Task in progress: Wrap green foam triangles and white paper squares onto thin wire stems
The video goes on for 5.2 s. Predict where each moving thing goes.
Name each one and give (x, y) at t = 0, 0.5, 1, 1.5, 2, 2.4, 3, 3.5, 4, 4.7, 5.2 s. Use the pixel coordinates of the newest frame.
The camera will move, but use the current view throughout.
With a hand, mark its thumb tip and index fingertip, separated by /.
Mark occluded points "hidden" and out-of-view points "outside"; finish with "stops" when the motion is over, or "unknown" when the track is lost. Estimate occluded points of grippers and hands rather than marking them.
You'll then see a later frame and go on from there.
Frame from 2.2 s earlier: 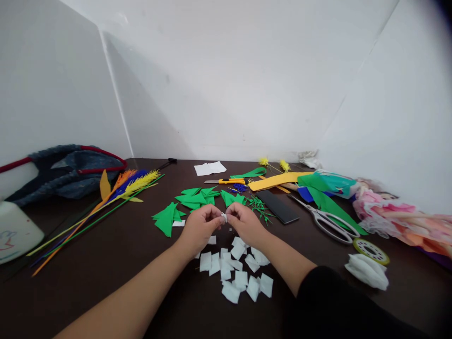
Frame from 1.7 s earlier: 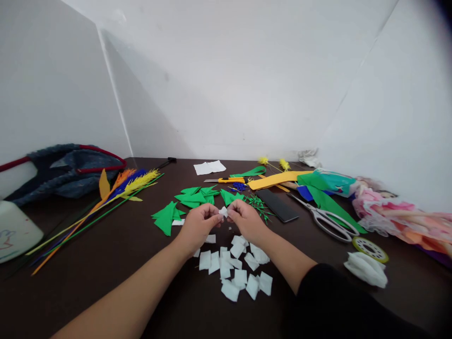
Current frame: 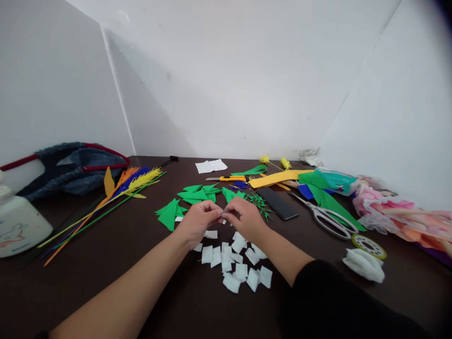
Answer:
small white paper piece: (224, 221) (224, 221) (224, 221) (224, 221) (224, 221) (224, 221) (224, 221) (224, 221) (220, 223) (217, 223) (217, 215)
left hand: (224, 211)/(219, 214) (221, 215)/(222, 214) (218, 214)/(219, 216) (225, 217)/(226, 217) (224, 213)/(224, 214) (226, 214)/(226, 216) (224, 211)/(223, 216) (206, 203)/(207, 207) (215, 219)/(219, 223) (211, 215)/(215, 218) (212, 217)/(215, 221)
right hand: (224, 214)/(224, 217) (232, 218)/(228, 221) (233, 223)/(230, 225) (228, 215)/(228, 217) (227, 215)/(228, 216) (226, 215)/(225, 214) (230, 210)/(226, 215) (238, 202)/(244, 208) (235, 209)/(230, 209) (233, 213)/(228, 212) (232, 214)/(227, 213)

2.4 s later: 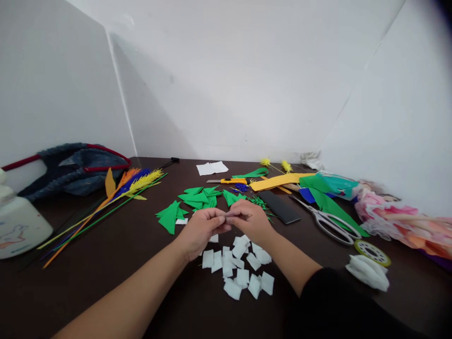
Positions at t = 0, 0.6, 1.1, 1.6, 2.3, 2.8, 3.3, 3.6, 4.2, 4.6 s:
small white paper piece: (224, 225) (224, 225) (224, 225) (221, 227) (218, 227) (218, 219) (224, 211) (225, 212) (226, 214) (227, 219)
left hand: (228, 218)/(227, 220) (226, 215)/(225, 220) (208, 207)/(208, 210) (217, 222)/(220, 227) (213, 218)/(216, 222) (213, 220)/(216, 225) (224, 212)/(226, 215) (226, 214)/(227, 218) (223, 216)/(224, 220) (224, 219)/(225, 223)
right hand: (228, 219)/(226, 218) (231, 214)/(228, 219) (240, 205)/(245, 212) (236, 213)/(232, 213) (234, 217)/(229, 216) (233, 217)/(229, 217) (230, 215)/(227, 214) (230, 216)/(226, 217) (232, 214)/(228, 209) (232, 217)/(226, 219)

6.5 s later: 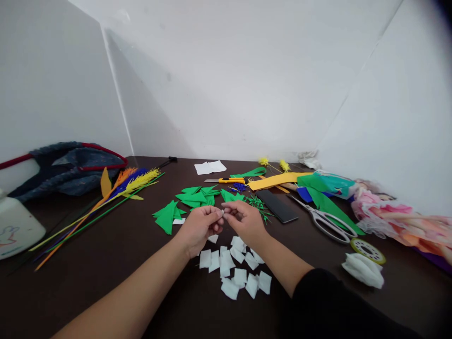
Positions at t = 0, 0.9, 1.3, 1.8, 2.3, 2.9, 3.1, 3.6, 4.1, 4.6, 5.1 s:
small white paper piece: (222, 212) hidden hidden hidden (215, 222) (215, 222) (215, 222) (215, 222) (215, 222) (215, 222) hidden
left hand: (226, 213)/(221, 218) (224, 214)/(218, 225) (228, 229)/(225, 236) (223, 218)/(219, 230) (169, 210)/(165, 210) (165, 209)/(162, 212) (162, 203)/(161, 208) (160, 204)/(159, 201) (159, 195)/(157, 201) (182, 196)/(177, 198) (189, 210)/(188, 207)
right hand: (227, 214)/(221, 207) (226, 217)/(227, 221) (225, 237)/(232, 231) (226, 219)/(219, 222) (229, 215)/(239, 222) (232, 217)/(233, 222) (233, 213)/(239, 223) (232, 217)/(232, 221) (235, 213)/(241, 222) (232, 220)/(231, 218) (212, 236)/(200, 233)

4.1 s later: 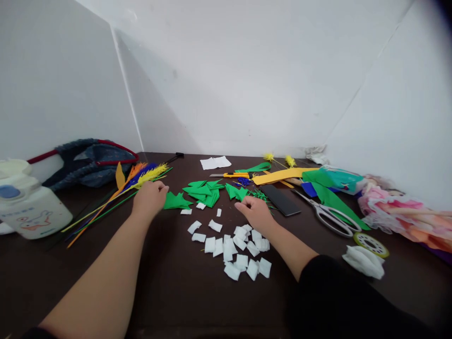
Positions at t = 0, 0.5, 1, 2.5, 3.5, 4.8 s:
white paper square: (201, 205) (201, 205) hidden (230, 217) (227, 207) (221, 213)
left hand: (167, 187)/(165, 193) (188, 188)/(184, 190) (195, 202)/(194, 199) (221, 211)/(221, 216) (223, 210)/(227, 210) (217, 212)/(221, 217)
right hand: (237, 205)/(244, 213) (235, 211)/(234, 209) (216, 225)/(205, 222) (233, 209)/(233, 209) (229, 206)/(229, 204) (225, 212)/(222, 212)

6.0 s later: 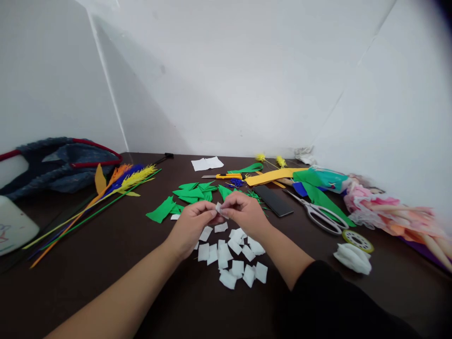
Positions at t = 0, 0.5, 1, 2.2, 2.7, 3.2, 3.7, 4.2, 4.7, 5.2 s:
white paper square: (219, 208) (217, 209) (221, 228) stops
green foam triangle: hidden hidden hidden hidden (196, 197) (220, 197) (222, 196) (211, 195) (207, 201) (206, 203)
left hand: (219, 212)/(220, 213) (218, 206)/(215, 205) (220, 205)/(215, 218) (185, 213)/(192, 208) (192, 200)/(190, 203) (216, 200)/(208, 206) (220, 204)/(212, 209) (218, 205)/(208, 203) (215, 209)/(207, 207) (214, 213)/(213, 213)
right hand: (222, 211)/(222, 211) (223, 211)/(219, 202) (221, 211)/(216, 209) (232, 195)/(227, 197) (236, 194)/(235, 200) (226, 209)/(225, 205) (226, 210)/(225, 211) (225, 208)/(221, 206) (217, 213)/(217, 210) (216, 213)/(216, 209)

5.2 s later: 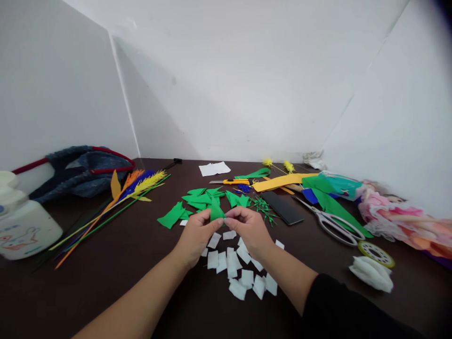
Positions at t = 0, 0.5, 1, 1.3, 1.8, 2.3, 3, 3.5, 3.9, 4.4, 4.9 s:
green foam triangle: (216, 210) (222, 215) (224, 218) (226, 219) (225, 220) (224, 220) (221, 225) (221, 222) (218, 221) (223, 216) (225, 220)
left hand: (224, 220)/(223, 220) (227, 220)/(224, 228) (228, 219)/(227, 221) (228, 220)/(229, 221) (229, 221)/(232, 220) (227, 221)/(228, 225) (233, 234)/(229, 230) (223, 217)/(224, 226) (228, 220)/(228, 226) (231, 224)/(233, 226) (236, 232)/(233, 216)
right hand: (226, 221)/(226, 217) (233, 216)/(227, 218) (234, 219)/(231, 220) (236, 217)/(231, 219) (234, 217)/(228, 217) (232, 221)/(232, 224) (229, 231)/(233, 226) (233, 224)/(234, 221) (230, 220)/(222, 219) (234, 218)/(234, 221) (234, 227)/(236, 224)

